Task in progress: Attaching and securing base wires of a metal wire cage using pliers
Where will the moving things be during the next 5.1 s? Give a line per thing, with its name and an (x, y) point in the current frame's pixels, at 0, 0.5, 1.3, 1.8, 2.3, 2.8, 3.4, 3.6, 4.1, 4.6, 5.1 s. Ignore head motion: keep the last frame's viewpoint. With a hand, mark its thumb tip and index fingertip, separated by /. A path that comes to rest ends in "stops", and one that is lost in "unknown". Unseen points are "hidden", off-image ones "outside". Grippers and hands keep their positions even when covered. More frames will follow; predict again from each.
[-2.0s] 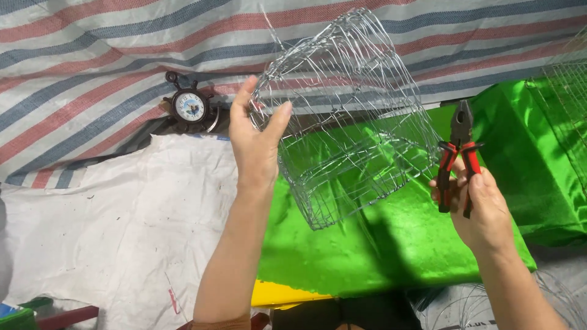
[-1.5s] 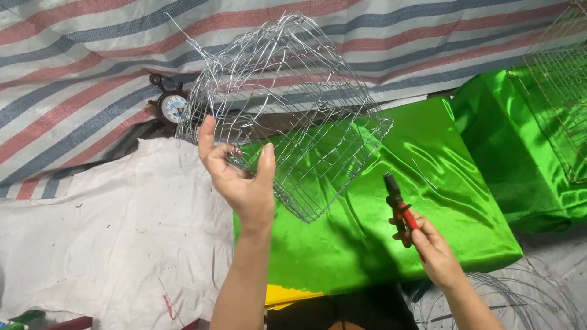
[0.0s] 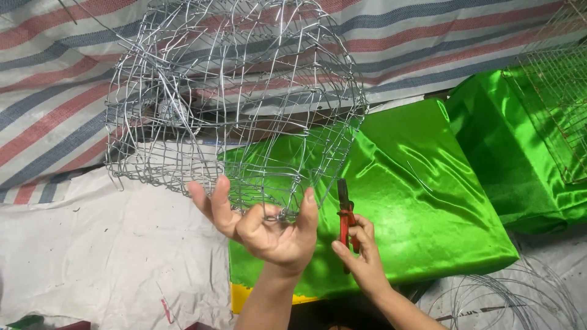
silver wire cage: (240, 105) (244, 109) (252, 118) (265, 123) (260, 137) (265, 140) (311, 150) (325, 153) (318, 151) (311, 144) (294, 136)
red and black handled pliers: (347, 220) (348, 218) (353, 205) (356, 198) (362, 204) (358, 212) (393, 234) (408, 243) (427, 206) (416, 200) (411, 198)
left hand: (306, 195)/(271, 213) (313, 197)/(280, 216) (347, 196)/(331, 218) (373, 200)/(350, 221) (293, 168)/(266, 184) (307, 162)/(277, 169) (265, 139)/(231, 109) (251, 122)/(236, 105) (250, 102)/(246, 112) (249, 101)/(224, 98) (292, 195)/(291, 172)
right hand: (333, 246)/(338, 243) (331, 244)/(336, 239) (349, 237)/(359, 197) (369, 224)/(366, 224) (385, 227)/(363, 207) (388, 232)/(383, 220) (421, 256)/(413, 250) (437, 263)/(427, 254) (453, 225)/(441, 209) (425, 218)/(432, 214) (417, 218)/(426, 209)

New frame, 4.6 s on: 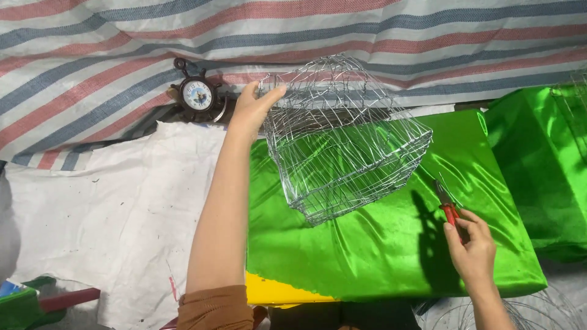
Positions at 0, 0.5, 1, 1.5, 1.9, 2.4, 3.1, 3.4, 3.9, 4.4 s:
silver wire cage: (341, 139) (334, 128) (329, 127) (330, 122) stops
red and black handled pliers: (449, 208) (440, 206) (431, 208) stops
left hand: (285, 88)/(256, 83) (325, 189)/(327, 165) (318, 180)/(326, 165) (315, 171)/(323, 158) (312, 168)/(321, 159) (313, 168)/(321, 159) (314, 169)/(323, 159) (316, 169)/(323, 159) (314, 170)/(324, 159) (317, 169)/(325, 154)
right hand: (448, 228)/(456, 224) (437, 226)/(448, 218) (369, 217)/(379, 206) (330, 210)/(342, 211) (337, 211)/(349, 211) (334, 208)/(338, 208) (336, 206)/(344, 208) (327, 210)/(340, 208) (339, 206)/(345, 203) (358, 202)/(360, 201)

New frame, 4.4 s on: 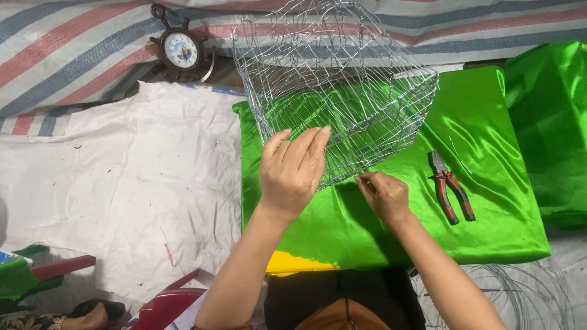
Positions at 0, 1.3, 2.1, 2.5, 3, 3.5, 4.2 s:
silver wire cage: (332, 87) (326, 82) (323, 77) (323, 73) (323, 78) (323, 78) (329, 80)
left hand: (320, 141)/(329, 124) (297, 125)/(307, 99) (278, 71)/(277, 23) (280, 87)/(274, 38) (295, 167)/(300, 152) (303, 164)/(299, 143) (319, 169)/(319, 150)
right hand: (361, 177)/(364, 177) (343, 174)/(341, 167) (342, 165)/(341, 161) (341, 166)/(340, 162) (340, 164)/(340, 159) (338, 168)/(338, 163) (341, 172)/(342, 170)

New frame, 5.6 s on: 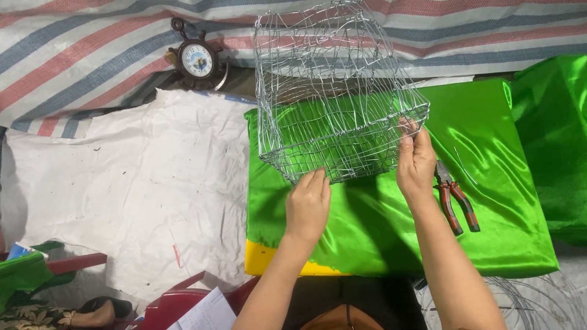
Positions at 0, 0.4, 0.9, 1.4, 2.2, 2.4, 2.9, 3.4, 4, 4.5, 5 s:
silver wire cage: (335, 96) (332, 99) (331, 100) (332, 101) (329, 99) (333, 99) (355, 92) (362, 98) (383, 102) stops
left hand: (324, 178)/(324, 171) (307, 169)/(311, 163) (308, 139)/(311, 137) (326, 137)/(328, 135) (304, 178)/(294, 163) (296, 199)/(283, 180) (317, 193)/(284, 170) (318, 172)/(285, 144) (327, 169)/(317, 156) (326, 171)/(316, 160) (318, 182)/(314, 168)
right hand: (408, 134)/(400, 121) (404, 137)/(397, 123) (402, 138)/(395, 126) (402, 137)/(395, 125) (404, 132)/(394, 130) (409, 125)/(398, 124) (431, 133)/(417, 140) (428, 143)/(416, 154) (456, 142)/(448, 149) (452, 142)/(445, 148) (451, 143)/(444, 148)

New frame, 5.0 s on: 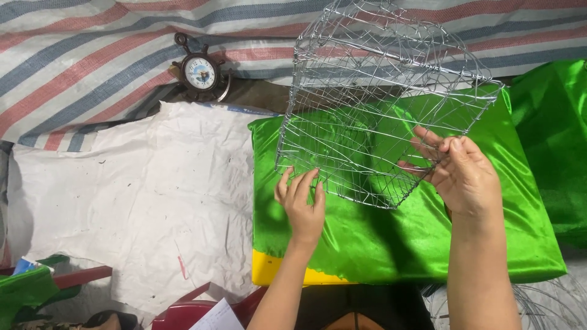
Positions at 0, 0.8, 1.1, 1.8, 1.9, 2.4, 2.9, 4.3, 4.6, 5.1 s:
silver wire cage: (382, 103) (374, 106) (367, 108) (354, 129) (357, 129) stops
left hand: (321, 185)/(317, 170) (318, 184)/(315, 178) (322, 190)/(318, 184) (351, 234)/(343, 211) (350, 237)/(343, 214) (351, 220)/(353, 203) (362, 181)/(364, 168) (353, 179)/(356, 174) (356, 176)/(361, 170) (339, 191)/(343, 177)
right hand: (453, 142)/(447, 147) (446, 148)/(439, 156) (442, 148)/(435, 157) (450, 165)/(444, 177) (454, 167)/(444, 177) (453, 172)/(435, 169) (451, 174)/(433, 170) (446, 175)/(429, 167) (449, 173)/(429, 164) (458, 189)/(455, 172)

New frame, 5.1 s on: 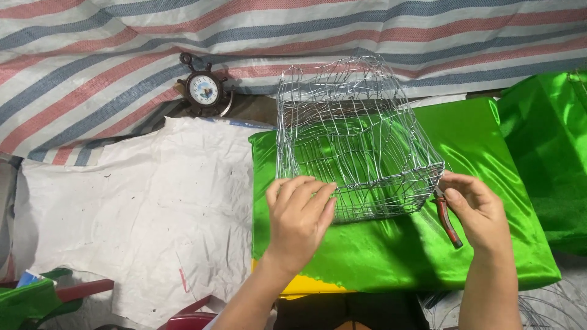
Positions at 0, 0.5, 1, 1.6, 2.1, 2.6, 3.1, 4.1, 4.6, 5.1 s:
silver wire cage: (350, 143) (358, 142) (348, 143) (349, 140) (360, 140) (383, 135) (382, 141) (375, 134) (372, 137) (367, 143)
left hand: (333, 198)/(335, 184) (339, 192)/(344, 185) (292, 185)/(273, 147) (307, 232)/(289, 205) (314, 227)/(300, 206) (330, 225)/(310, 189) (326, 227)/(304, 188) (310, 205)/(301, 173) (312, 198)/(303, 172) (304, 198)/(265, 164)
right hand: (449, 195)/(446, 179) (438, 204)/(445, 177) (428, 201)/(448, 157) (460, 199)/(473, 175) (403, 213)/(427, 175) (410, 207)/(436, 169) (427, 204)/(444, 161) (457, 154)/(451, 136) (456, 152)/(451, 136) (442, 176)/(440, 158)

